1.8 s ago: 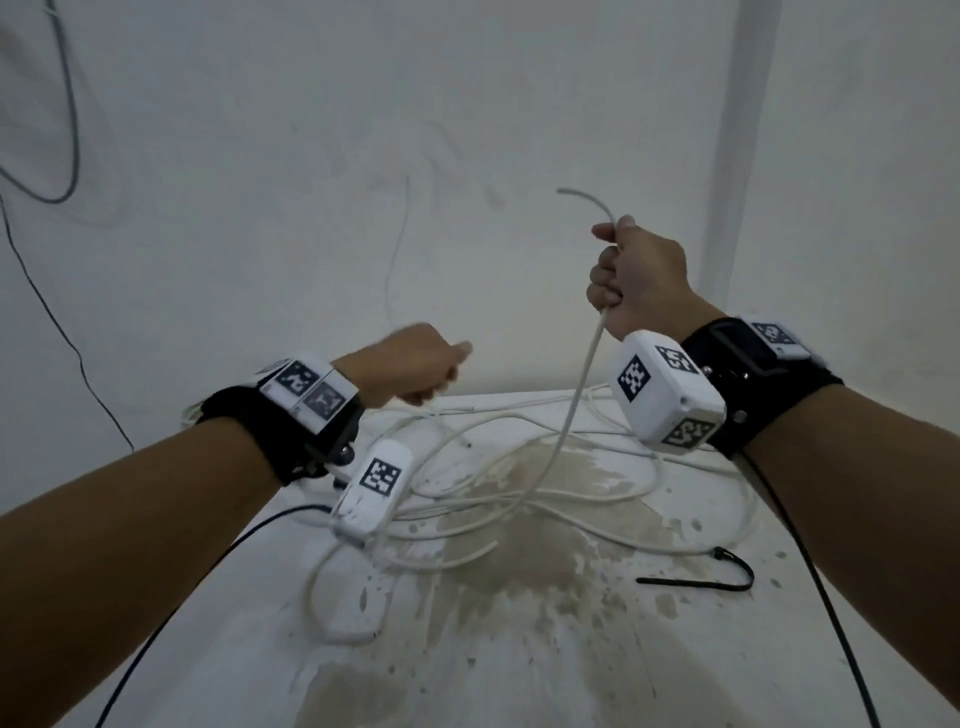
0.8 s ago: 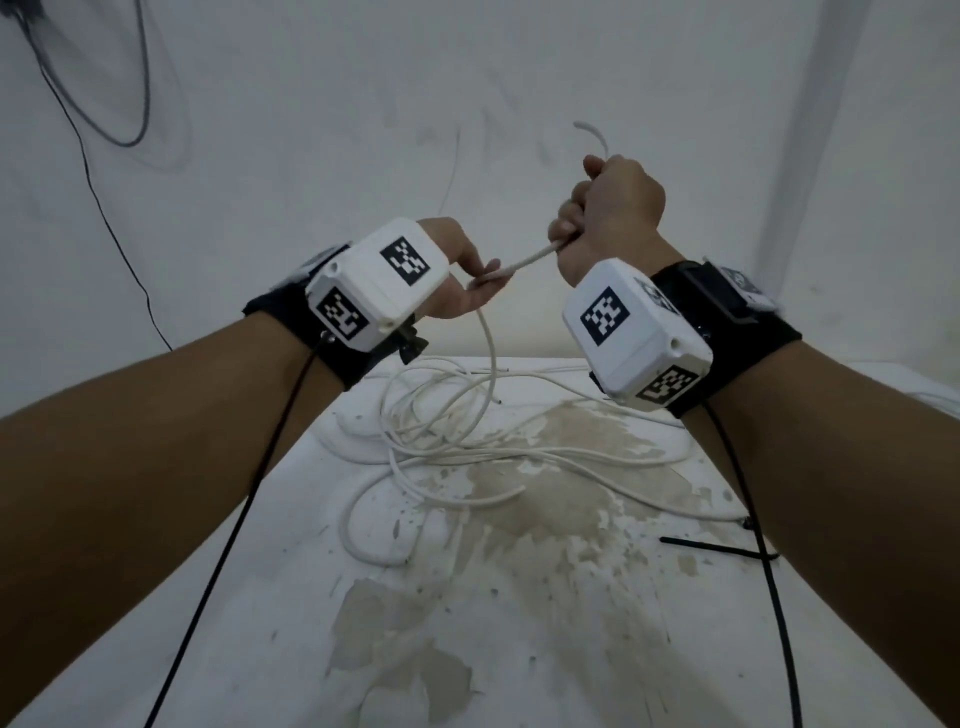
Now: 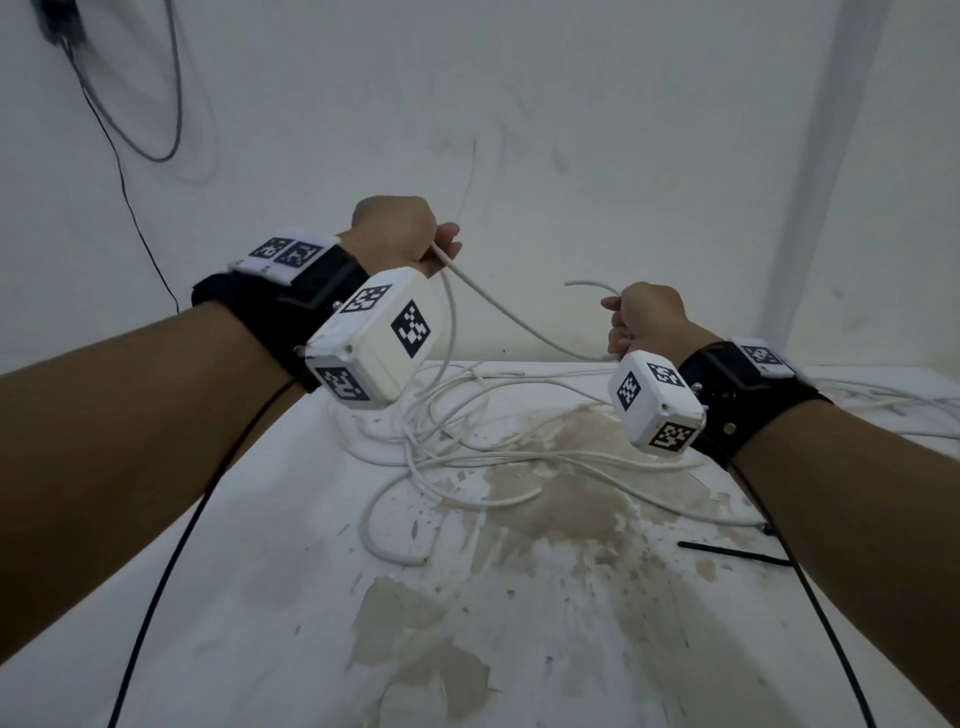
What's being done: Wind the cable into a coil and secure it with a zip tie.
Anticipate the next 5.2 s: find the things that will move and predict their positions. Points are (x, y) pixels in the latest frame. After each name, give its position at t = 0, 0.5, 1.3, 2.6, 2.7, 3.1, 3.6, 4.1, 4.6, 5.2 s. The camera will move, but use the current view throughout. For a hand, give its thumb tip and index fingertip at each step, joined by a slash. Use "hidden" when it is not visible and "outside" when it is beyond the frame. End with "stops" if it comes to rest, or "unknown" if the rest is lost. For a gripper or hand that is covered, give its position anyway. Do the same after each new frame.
white cable: (450, 300) (492, 385) (496, 369) (510, 351) (509, 353) (513, 361) (547, 279) (655, 256) (589, 311) (505, 318)
left hand: (419, 234)/(433, 222) (484, 257)/(500, 268) (499, 255)/(507, 260) (486, 222)/(492, 248) (492, 226)/(495, 249) (503, 230)/(505, 254) (571, 316)/(591, 390) (572, 244)/(589, 247) (537, 211)/(560, 218) (467, 214)/(489, 225)
right hand: (629, 310)/(606, 309) (557, 236)/(525, 239) (527, 275)/(522, 274) (498, 239)/(489, 272) (495, 241)/(485, 277) (499, 255)/(507, 280) (583, 193)/(562, 212) (748, 190)/(711, 204) (654, 240)/(627, 260) (553, 251)/(536, 269)

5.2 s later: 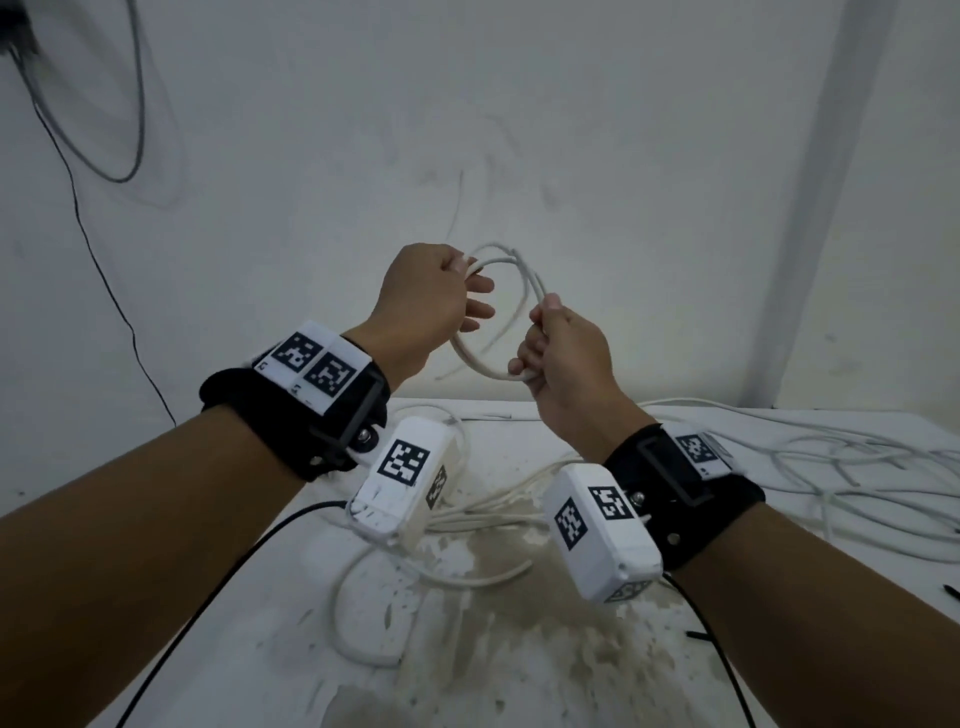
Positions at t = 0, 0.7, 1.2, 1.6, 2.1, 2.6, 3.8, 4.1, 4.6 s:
white cable: (495, 374) (481, 389) (486, 385) (491, 389) (491, 401) (490, 406) (509, 390) (513, 382) (525, 363)
left hand: (454, 260)/(478, 271) (511, 252)/(501, 288) (495, 242)/(480, 284) (473, 242)/(465, 293) (476, 244)/(481, 286) (490, 250)/(488, 297) (454, 300)/(482, 310) (451, 311)/(469, 310) (445, 334)/(462, 331)
right hand: (548, 300)/(530, 321) (525, 289)/(512, 317) (542, 266)/(546, 280) (516, 281)/(525, 320) (519, 292)/(508, 319) (518, 291)/(509, 317) (580, 300)/(557, 339) (596, 304)/(573, 332) (619, 290)/(595, 316)

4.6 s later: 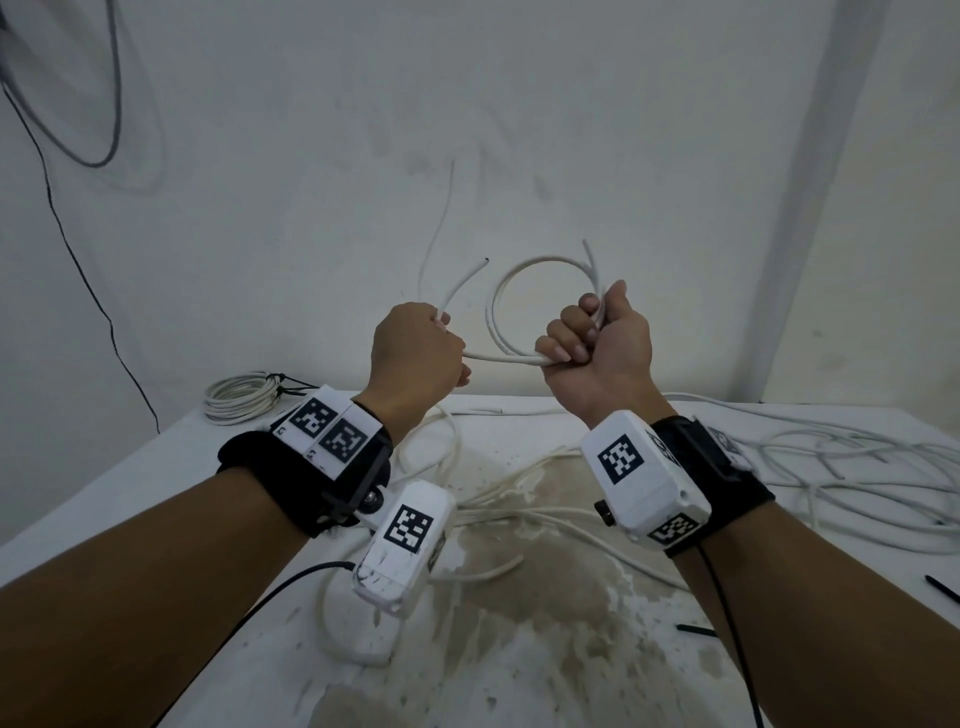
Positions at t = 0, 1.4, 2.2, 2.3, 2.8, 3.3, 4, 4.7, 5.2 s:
white cable: (518, 357) (479, 415) (490, 429) (488, 427) (491, 424) (489, 428) (491, 432) stops
left hand: (437, 327)/(454, 324) (508, 265)/(502, 303) (496, 288)/(499, 316) (469, 289)/(486, 307) (504, 296)/(506, 314) (495, 305)/(489, 311) (485, 305)/(489, 316) (498, 309)/(492, 321) (495, 305)/(493, 321)
right hand: (613, 284)/(589, 310) (515, 300)/(533, 345) (515, 310)/(520, 345) (523, 310)/(526, 342) (524, 321)/(527, 345) (519, 314)/(513, 331) (525, 320)/(499, 334) (524, 317)/(503, 341) (525, 332)/(534, 342)

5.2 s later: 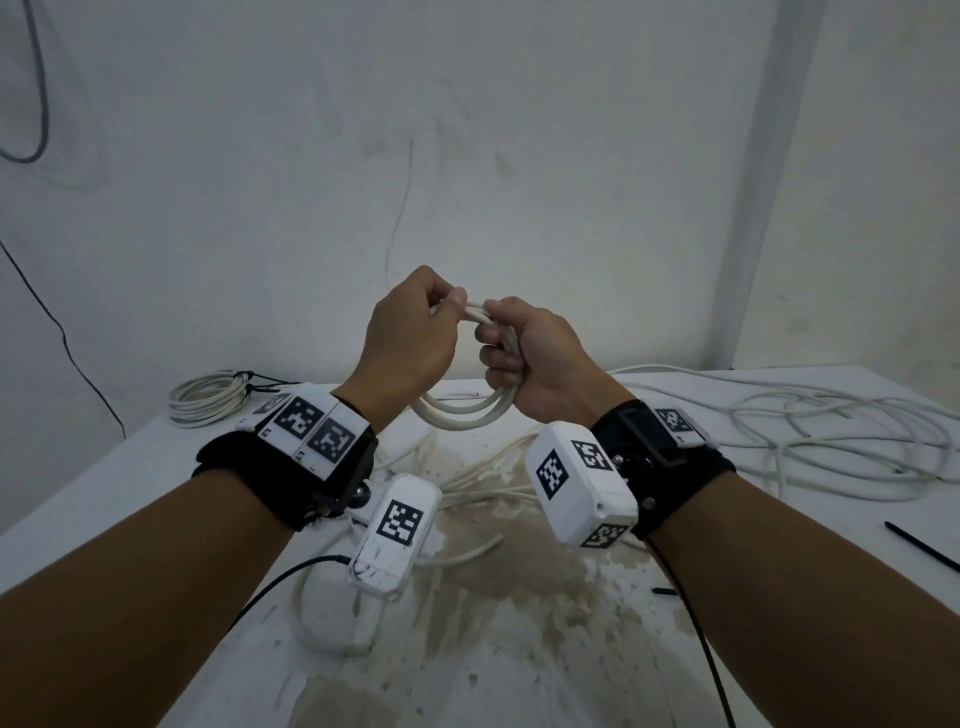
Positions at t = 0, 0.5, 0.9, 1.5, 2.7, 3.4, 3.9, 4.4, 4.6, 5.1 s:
white cable: (463, 420) (465, 409) (469, 412) (482, 422) (483, 411) (485, 434) (524, 445) (561, 471) (551, 469) (535, 475)
left hand: (455, 284)/(456, 302) (438, 268)/(443, 295) (453, 268)/(453, 294) (469, 289)/(474, 307) (446, 290)/(468, 309) (499, 302)/(493, 326) (523, 298)/(522, 323) (569, 330)/(562, 344) (553, 333)/(548, 345) (537, 337)/(533, 358)
right hand: (488, 311)/(497, 320) (512, 309)/(468, 320) (510, 300)/(480, 330) (510, 294)/(496, 334) (524, 300)/(491, 326) (529, 310)/(504, 347) (577, 321)/(530, 353) (609, 324)/(579, 361) (588, 336)/(577, 363) (572, 354)/(559, 373)

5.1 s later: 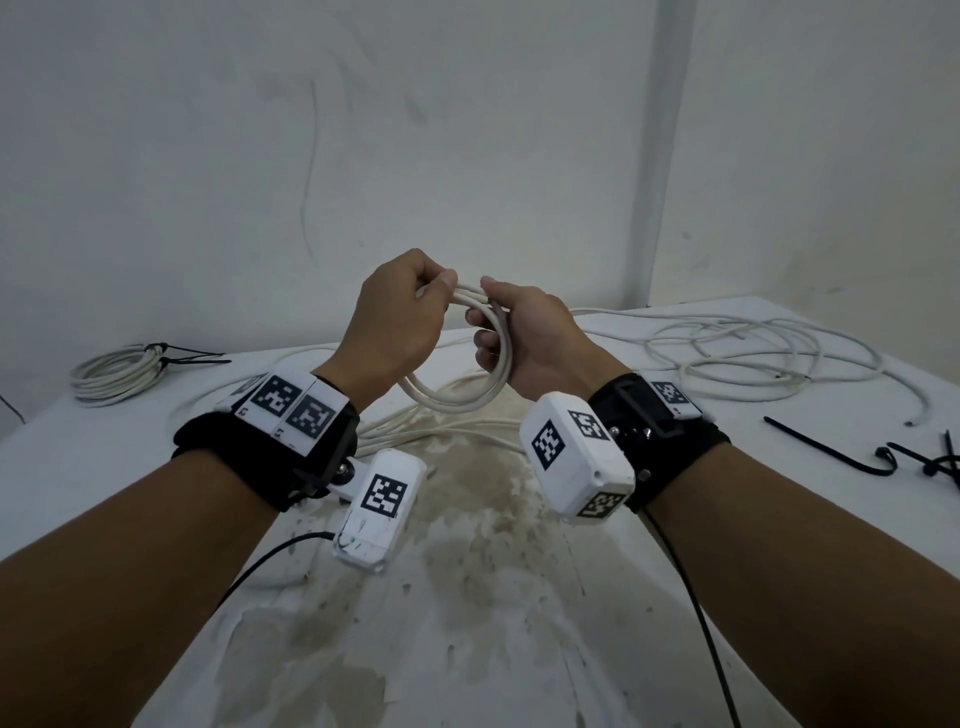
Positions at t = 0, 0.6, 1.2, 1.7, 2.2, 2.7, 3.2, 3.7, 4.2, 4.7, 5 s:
white cable: (456, 402) (482, 412) (509, 422) (501, 422) (402, 410) (430, 388) (406, 376) (400, 383) (399, 387) (394, 398) (394, 399)
black zip tie: (592, 486) (592, 486) (592, 486) (601, 376) (397, 312) (431, 295) (401, 279) (395, 303) (397, 308) (405, 315) (410, 317)
left hand: (445, 268)/(445, 291) (480, 277)/(481, 297) (507, 290)/(507, 310) (498, 288)/(497, 310) (390, 292)/(389, 306) (420, 282)/(433, 301) (387, 272)/(403, 284) (378, 287)/(396, 299) (380, 288)/(397, 305) (392, 293)/(403, 310) (394, 294)/(401, 310)
right hand: (482, 284)/(471, 303) (540, 291)/(513, 327) (647, 451)/(665, 456) (582, 349)/(598, 354) (406, 281)/(407, 284) (434, 264)/(435, 262) (412, 239)/(410, 257) (410, 268)/(393, 264) (411, 272)/(395, 270) (412, 290)/(400, 277) (422, 300)/(401, 280)

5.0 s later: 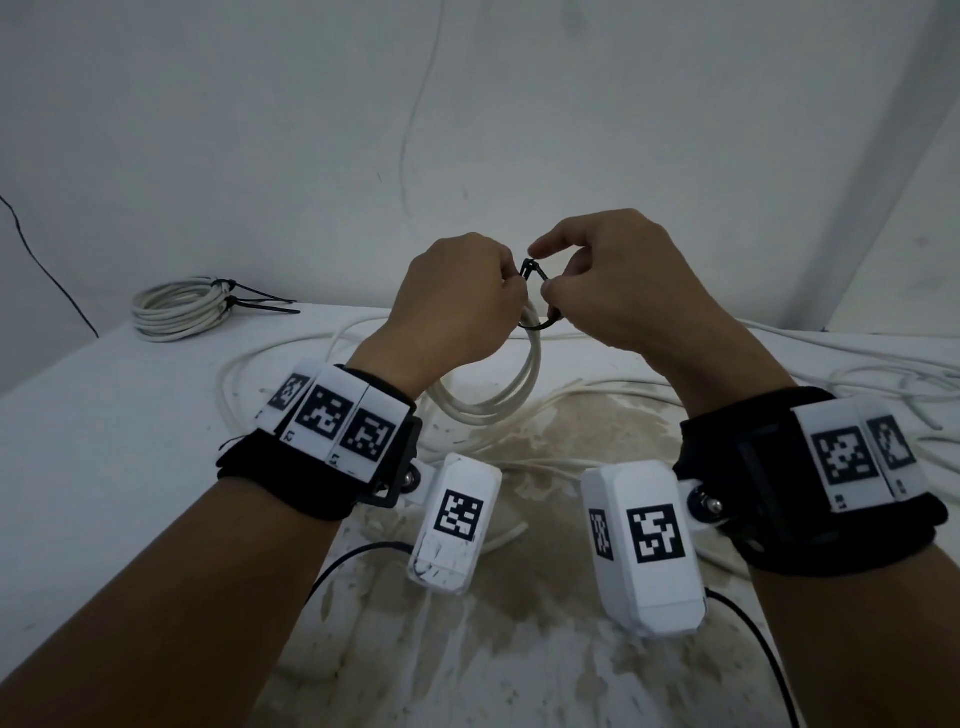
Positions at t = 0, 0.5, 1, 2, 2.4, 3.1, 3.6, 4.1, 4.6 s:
white cable: (486, 414) (488, 416) (491, 416) (493, 417) (499, 422) (511, 410) (539, 429) (543, 426) (561, 431)
black zip tie: (549, 318) (552, 321) (556, 322) (559, 322) (566, 326) (550, 299) (597, 286) (588, 243) (603, 256)
left hand: (512, 270)/(517, 294) (515, 270)/(518, 291) (515, 269)/(519, 292) (515, 271)/(524, 297) (523, 276)/(530, 298) (534, 260)/(548, 290) (584, 286)/(602, 315) (554, 255)/(562, 296) (581, 263)/(578, 310)
right hand: (553, 285)/(527, 252) (549, 288)/(532, 252) (555, 288)/(535, 251) (557, 280)/(543, 247) (558, 288)/(544, 250) (542, 237)/(548, 250) (608, 237)/(607, 237) (589, 212)/(589, 244) (601, 220)/(602, 254)

